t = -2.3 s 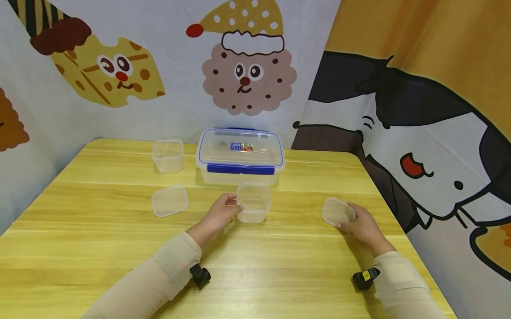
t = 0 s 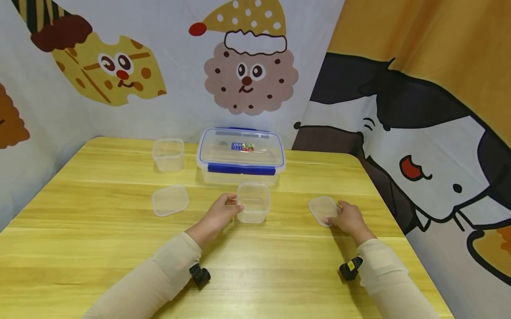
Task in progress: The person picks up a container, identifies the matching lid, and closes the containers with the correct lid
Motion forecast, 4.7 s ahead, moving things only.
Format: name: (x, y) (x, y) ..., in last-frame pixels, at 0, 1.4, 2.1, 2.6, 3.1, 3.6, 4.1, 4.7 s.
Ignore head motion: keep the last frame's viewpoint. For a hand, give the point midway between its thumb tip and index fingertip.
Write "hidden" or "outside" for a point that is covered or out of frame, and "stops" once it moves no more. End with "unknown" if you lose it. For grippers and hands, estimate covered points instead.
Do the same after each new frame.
small translucent square lid: (324, 211) (327, 210) (327, 208) (323, 205) (318, 199) (314, 192) (307, 189) (294, 187)
left hand: (241, 201) (240, 201) (235, 201) (229, 199) (230, 195) (232, 189) (239, 186) (246, 183)
right hand: (334, 211) (338, 211) (337, 209) (332, 206) (327, 200) (322, 194) (315, 190) (301, 192)

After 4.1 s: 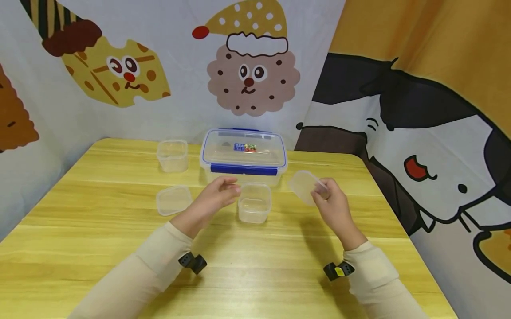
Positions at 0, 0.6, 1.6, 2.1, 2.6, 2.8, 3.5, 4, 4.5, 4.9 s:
small translucent square lid: (308, 188) (294, 186) (264, 194) (262, 197) (262, 197) (261, 196) (255, 194) stops
left hand: (240, 184) (247, 182) (257, 184) (256, 186) (253, 184) (251, 184) (243, 182) (244, 182) stops
right hand: (316, 189) (301, 191) (277, 197) (274, 199) (275, 200) (274, 197) (281, 189) (282, 183) (273, 180) (271, 180)

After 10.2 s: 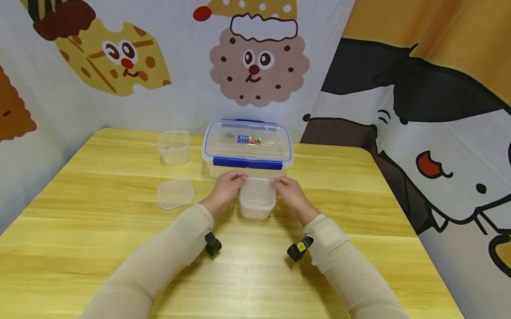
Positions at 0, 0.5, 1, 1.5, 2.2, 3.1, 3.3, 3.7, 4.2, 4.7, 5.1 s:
left hand: (247, 176) (247, 177) (247, 177) (246, 178) (246, 181) (247, 190) stops
right hand: (273, 181) (272, 182) (271, 182) (273, 180) (275, 187) (273, 195) (273, 197) stops

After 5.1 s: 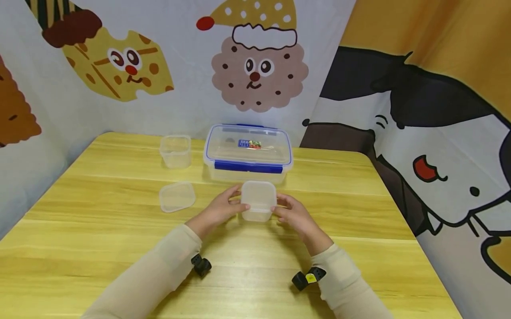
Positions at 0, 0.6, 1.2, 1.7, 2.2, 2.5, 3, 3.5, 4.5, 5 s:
small clear square plastic container: (258, 203) (258, 203) (259, 203) (263, 203) (273, 201) (281, 199) (291, 195) (300, 194) (319, 185) (323, 179)
small translucent square lid: (259, 196) (259, 196) (260, 196) (264, 196) (275, 194) (282, 193) (293, 189) (302, 188) (320, 178) (324, 173)
left hand: (246, 195) (246, 200) (247, 202) (251, 201) (262, 200) (269, 199) (279, 195) (290, 193) (307, 183) (312, 177)
right hand: (273, 202) (273, 204) (274, 205) (279, 205) (290, 204) (297, 203) (308, 198) (319, 196) (337, 184) (341, 179)

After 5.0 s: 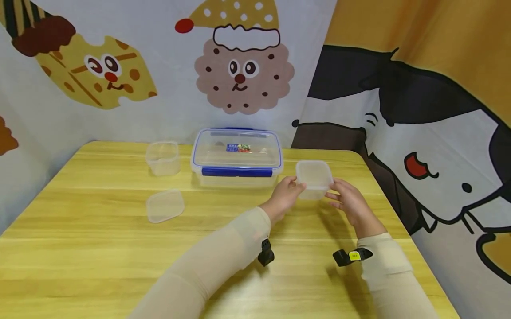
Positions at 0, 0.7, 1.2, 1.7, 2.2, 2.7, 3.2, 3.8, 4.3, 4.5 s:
small clear square plastic container: (313, 182) (317, 174) (318, 169) (317, 161) (316, 161) (315, 162) stops
small translucent square lid: (315, 175) (318, 167) (319, 163) (318, 156) (317, 156) (316, 156) stops
left hand: (302, 179) (307, 171) (310, 166) (309, 158) (308, 159) (307, 159) stops
right hand: (332, 180) (334, 172) (335, 168) (332, 163) (330, 162) (330, 163) stops

